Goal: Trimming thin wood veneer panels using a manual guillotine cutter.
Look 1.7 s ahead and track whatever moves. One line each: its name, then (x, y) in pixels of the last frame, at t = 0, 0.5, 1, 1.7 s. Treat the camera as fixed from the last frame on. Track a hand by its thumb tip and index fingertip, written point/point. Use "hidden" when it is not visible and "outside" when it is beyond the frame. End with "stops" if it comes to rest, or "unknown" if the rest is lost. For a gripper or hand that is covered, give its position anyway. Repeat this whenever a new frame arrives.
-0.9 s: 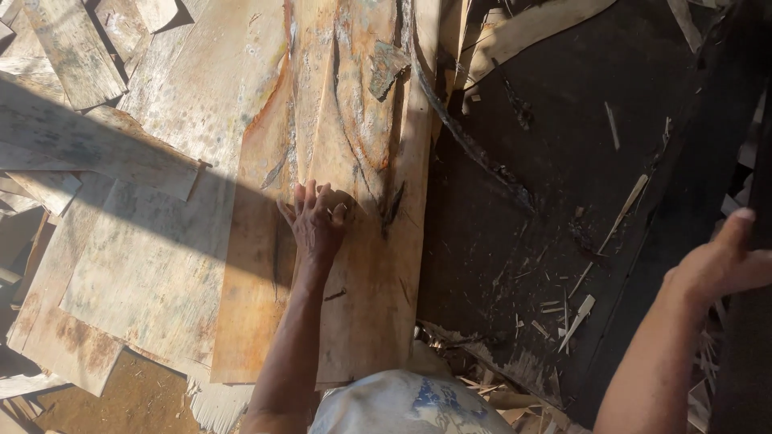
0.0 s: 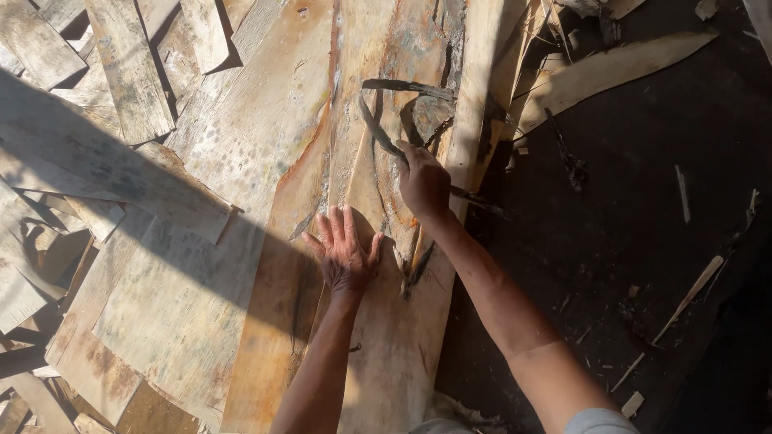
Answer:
long dark bark strip: (386, 137) (396, 103) (499, 114) hidden
right hand: (396, 162)/(401, 142) (402, 136)/(442, 99) (494, 144)/(497, 130) (486, 150)/(495, 124)

